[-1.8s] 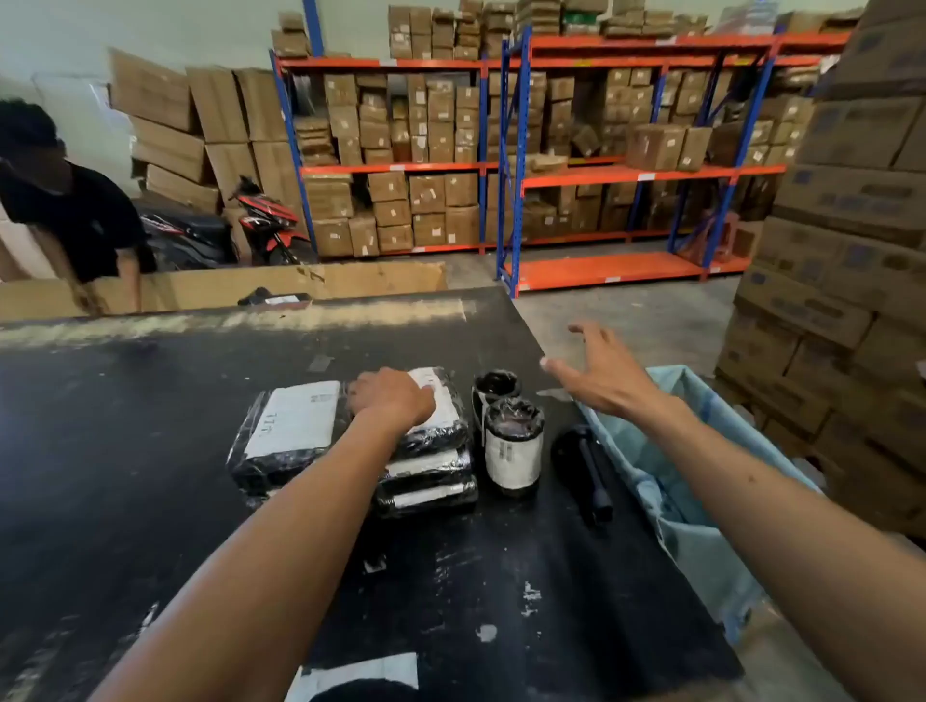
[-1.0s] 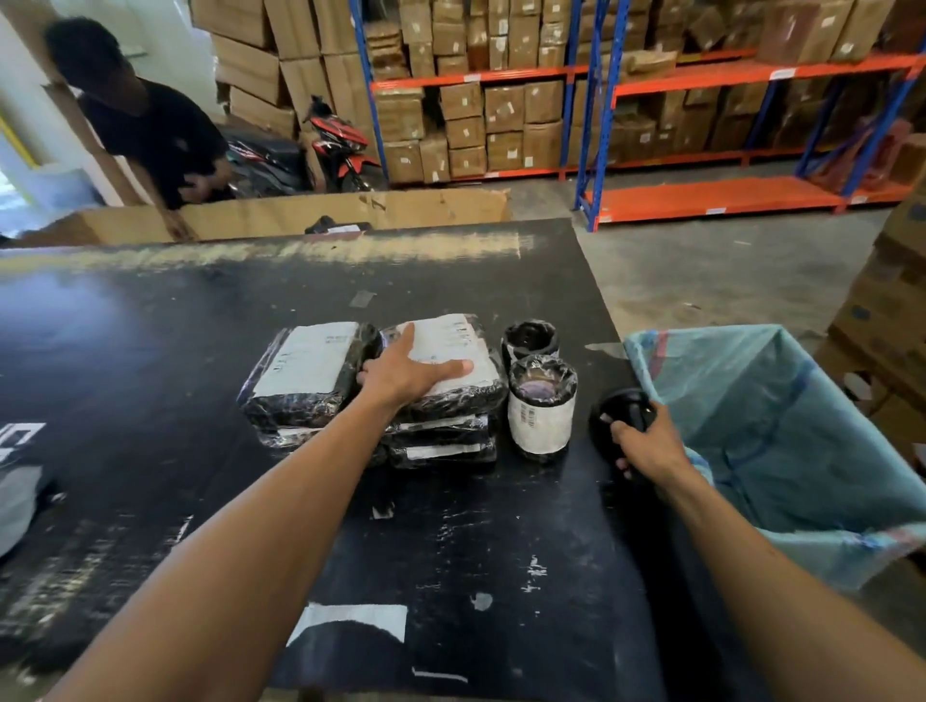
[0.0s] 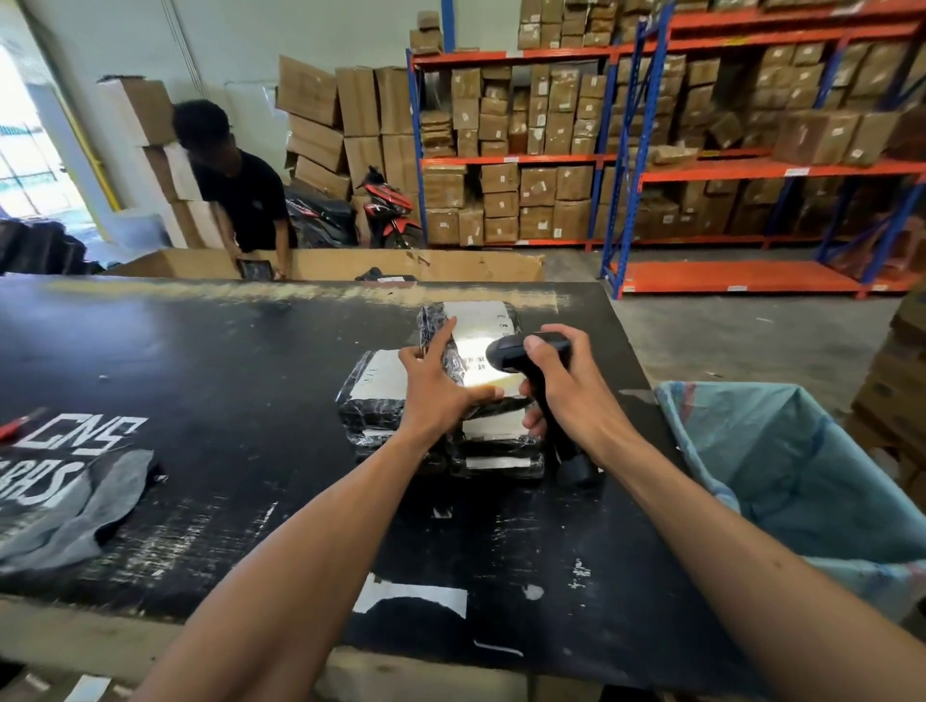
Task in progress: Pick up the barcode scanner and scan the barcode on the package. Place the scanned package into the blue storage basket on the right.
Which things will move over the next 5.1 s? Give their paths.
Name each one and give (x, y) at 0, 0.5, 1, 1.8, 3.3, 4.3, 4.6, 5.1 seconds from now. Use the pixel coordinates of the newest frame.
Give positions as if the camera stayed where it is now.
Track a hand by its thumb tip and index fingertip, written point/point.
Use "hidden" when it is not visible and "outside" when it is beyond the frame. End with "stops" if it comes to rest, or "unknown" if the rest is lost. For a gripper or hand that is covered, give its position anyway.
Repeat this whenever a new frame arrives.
black handheld barcode scanner: (547, 388) (505, 396) (501, 404) (566, 531) hidden (517, 519) stops
flat black-wrapped package with white label: (472, 347) (437, 358) (432, 364) (466, 383) (765, 386) (677, 499) (678, 508) (677, 512)
left hand: (504, 388)/(455, 318) (475, 397)/(428, 326) (470, 399)/(424, 328) (497, 417)/(447, 346) (751, 369)/(700, 341) (676, 417)/(660, 387) stops
right hand: (528, 337)/(539, 329) (489, 343)/(508, 336) (483, 345)/(510, 337) (539, 489)/(576, 488) (767, 399)/(776, 374) (672, 502)/(675, 481) (668, 511)/(674, 486) (656, 516)/(661, 492)

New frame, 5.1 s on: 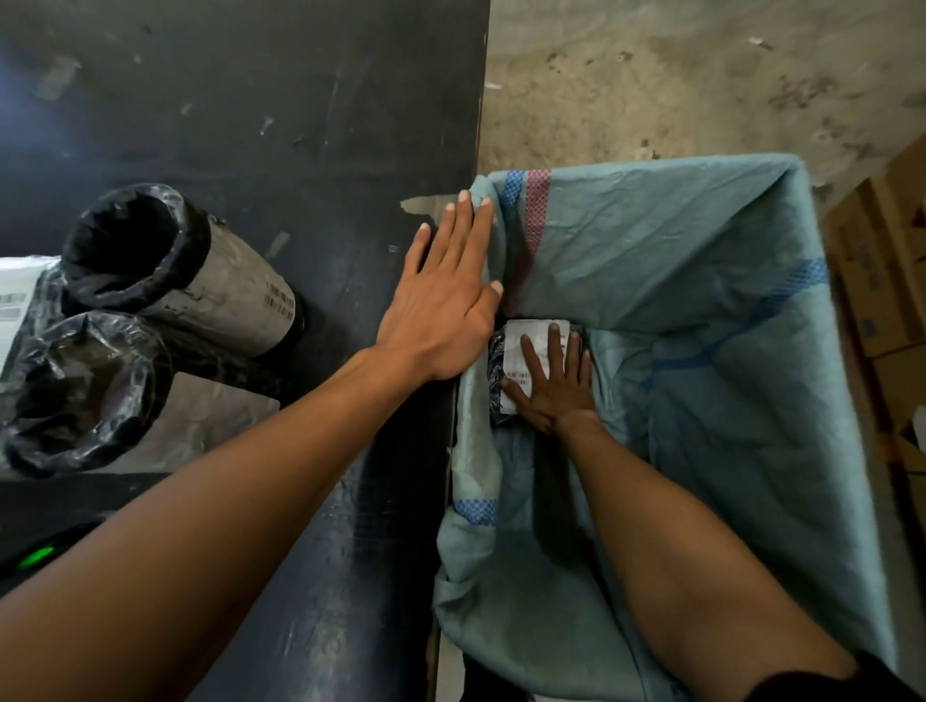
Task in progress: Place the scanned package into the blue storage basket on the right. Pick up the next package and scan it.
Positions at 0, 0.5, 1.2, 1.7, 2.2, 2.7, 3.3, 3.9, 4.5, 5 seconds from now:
black handheld barcode scanner: (35, 559) (35, 559) (35, 559) (35, 559) (101, 636) outside outside outside outside (100, 656)
flat black-wrapped package with white label: (17, 318) (17, 318) (17, 318) (29, 339) (61, 360) outside outside outside outside outside
left hand: (491, 281)/(478, 199) (493, 285)/(468, 204) (122, 184)/(92, 81) outside outside outside outside outside outside outside
right hand: (505, 378)/(528, 334) (543, 370)/(577, 314) (307, 266)/(397, 156) outside (4, 644)/(90, 546) outside unknown

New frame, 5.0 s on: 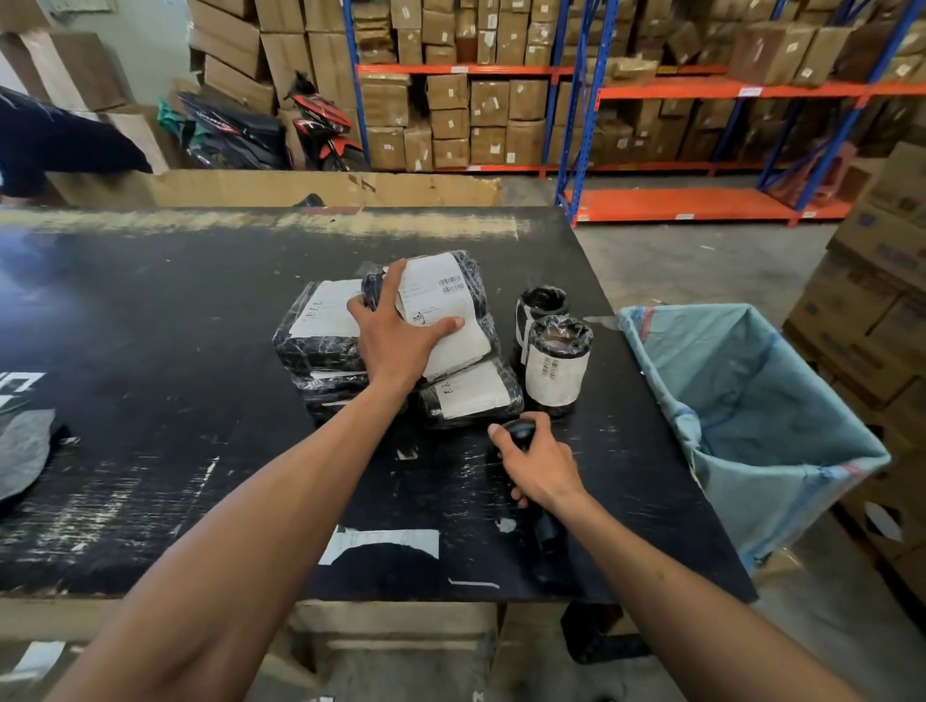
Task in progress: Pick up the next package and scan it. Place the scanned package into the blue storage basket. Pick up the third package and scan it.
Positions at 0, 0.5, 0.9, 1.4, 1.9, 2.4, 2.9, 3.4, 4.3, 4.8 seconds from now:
flat black-wrapped package with white label: (434, 313) (520, 279) (674, 276) (729, 400) (661, 467) (659, 490) (657, 485) (670, 485) hidden hidden
left hand: (463, 319)/(410, 263) (535, 286)/(488, 225) (651, 244)/(637, 231) (693, 335)/(656, 317) (669, 349)/(633, 326) (669, 350)/(634, 327) (667, 352)/(632, 329) (668, 358)/(636, 324) (602, 278)/(569, 272) (463, 374)/(434, 359)
right hand: (492, 421)/(520, 420) (584, 293)/(600, 259) (688, 272)/(708, 233) (724, 396)/(731, 376) (652, 464)/(663, 444) (649, 498)/(664, 465) (639, 519)/(623, 465) (656, 448)/(658, 413) (655, 297)/(668, 277) (490, 422)/(509, 389)

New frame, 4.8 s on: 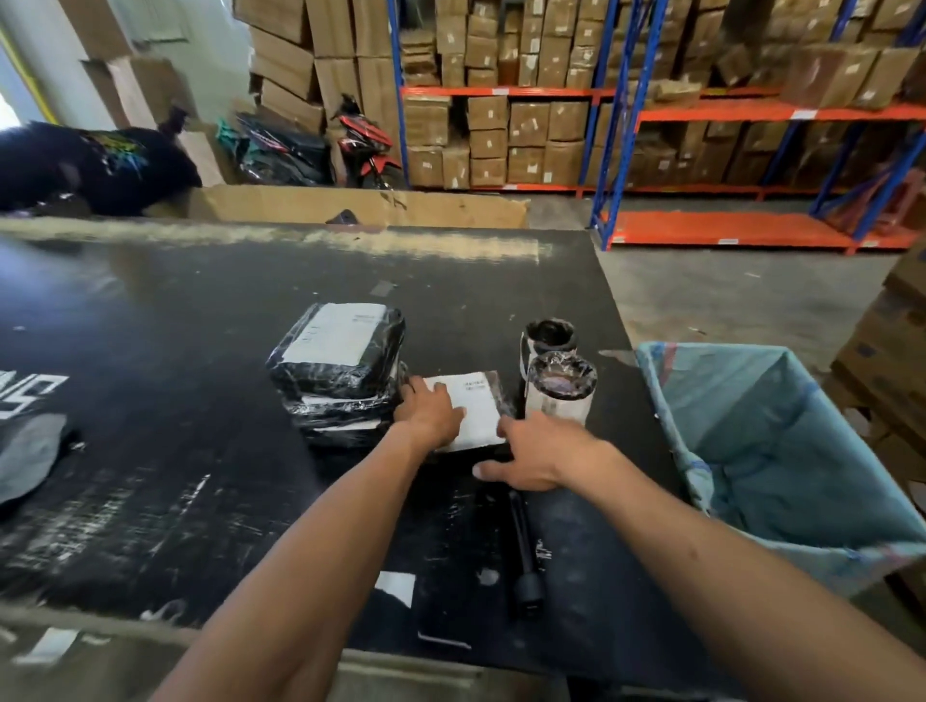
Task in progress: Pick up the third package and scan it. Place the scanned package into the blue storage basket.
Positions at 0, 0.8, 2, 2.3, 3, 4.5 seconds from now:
black handheld barcode scanner: (521, 538) (553, 425) (540, 375) (542, 377) (506, 457) (450, 502)
flat black-wrapped package with white label: (460, 411) (483, 432) (456, 381) (459, 380) (421, 293) (615, 296)
left hand: (459, 407)/(432, 388) (484, 429)/(437, 385) (471, 385)/(448, 328) (472, 385)/(449, 326) (438, 303)/(409, 241) (618, 309)/(594, 243)
right hand: (475, 465)/(502, 428) (519, 416)/(518, 420) (508, 312)/(531, 310) (510, 316)/(531, 316) (461, 400)/(489, 394) (638, 292)/(656, 248)

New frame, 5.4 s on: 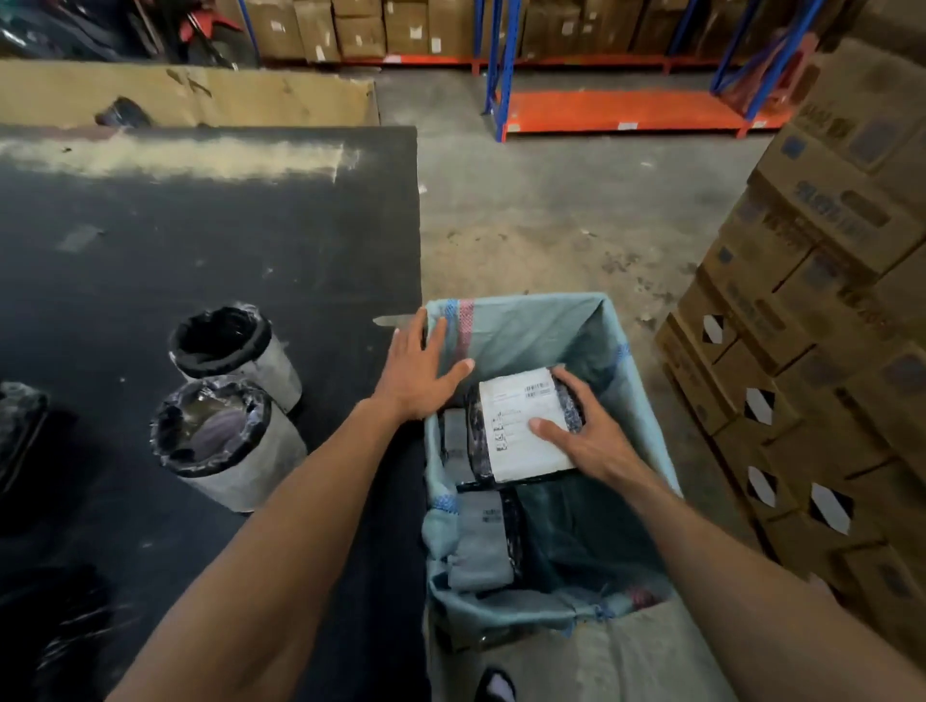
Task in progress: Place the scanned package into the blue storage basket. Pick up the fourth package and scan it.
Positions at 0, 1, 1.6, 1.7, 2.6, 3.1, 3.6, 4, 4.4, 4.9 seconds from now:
black handheld barcode scanner: (36, 615) (36, 615) (36, 615) (36, 615) (36, 615) (36, 615) (55, 665) (40, 594) outside outside
flat black-wrapped package with white label: (524, 426) (473, 436) (473, 437) (474, 435) (473, 463) stops
left hand: (469, 358)/(439, 313) (453, 354)/(429, 311) (452, 356)/(430, 311) (455, 357)/(431, 309) (391, 359)/(361, 324) outside outside outside outside outside
right hand: (528, 421)/(550, 367) (473, 430)/(487, 396) (474, 437)/(486, 407) (485, 436)/(497, 404) (469, 386)/(508, 354) outside/(80, 354) outside/(47, 556) outside outside outside

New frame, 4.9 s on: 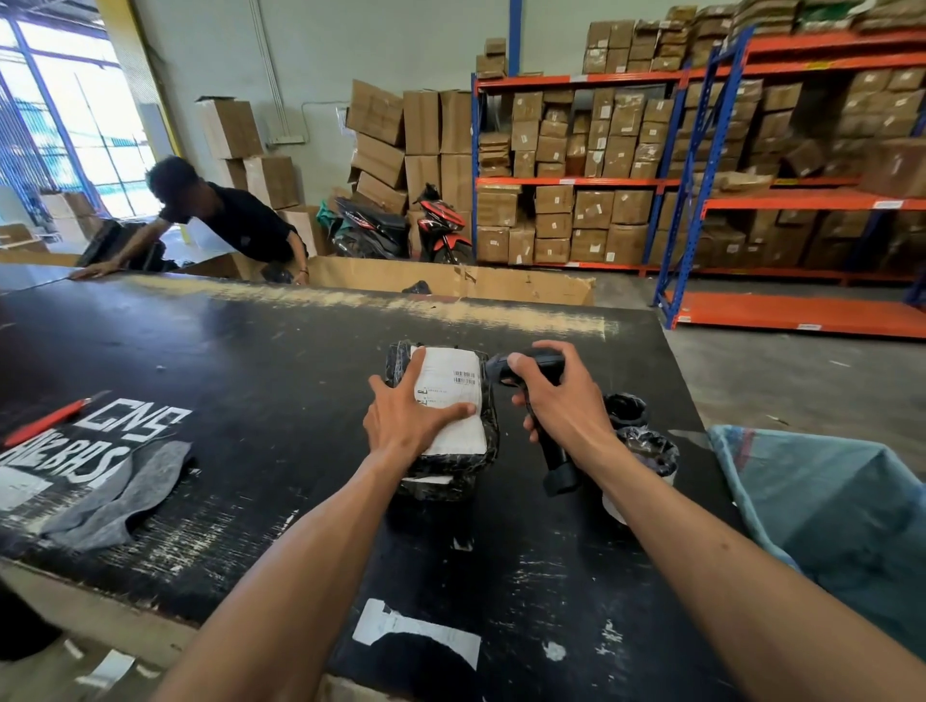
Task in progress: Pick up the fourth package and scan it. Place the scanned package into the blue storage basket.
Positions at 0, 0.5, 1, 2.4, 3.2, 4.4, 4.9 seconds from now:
black handheld barcode scanner: (544, 412) (551, 410) (534, 443) (480, 549) stops
flat black-wrapped package with white label: (444, 402) (456, 402) (431, 390) (539, 398) (812, 486) (736, 668) (741, 672)
cylindrical black-wrapped package with white label: (645, 463) (645, 463) (645, 463) (645, 463) (700, 515) stops
left hand: (478, 405)/(420, 350) (486, 407)/(430, 349) (462, 392)/(402, 343) (580, 409)/(524, 337) (803, 416)/(756, 403) (754, 479)/(716, 430) (751, 478)/(715, 431)
right hand: (513, 354)/(529, 345) (519, 354)/(537, 345) (496, 390)/(515, 379) (595, 391)/(613, 354) (844, 494)/(865, 445) (758, 652)/(769, 598) (745, 676)/(739, 602)

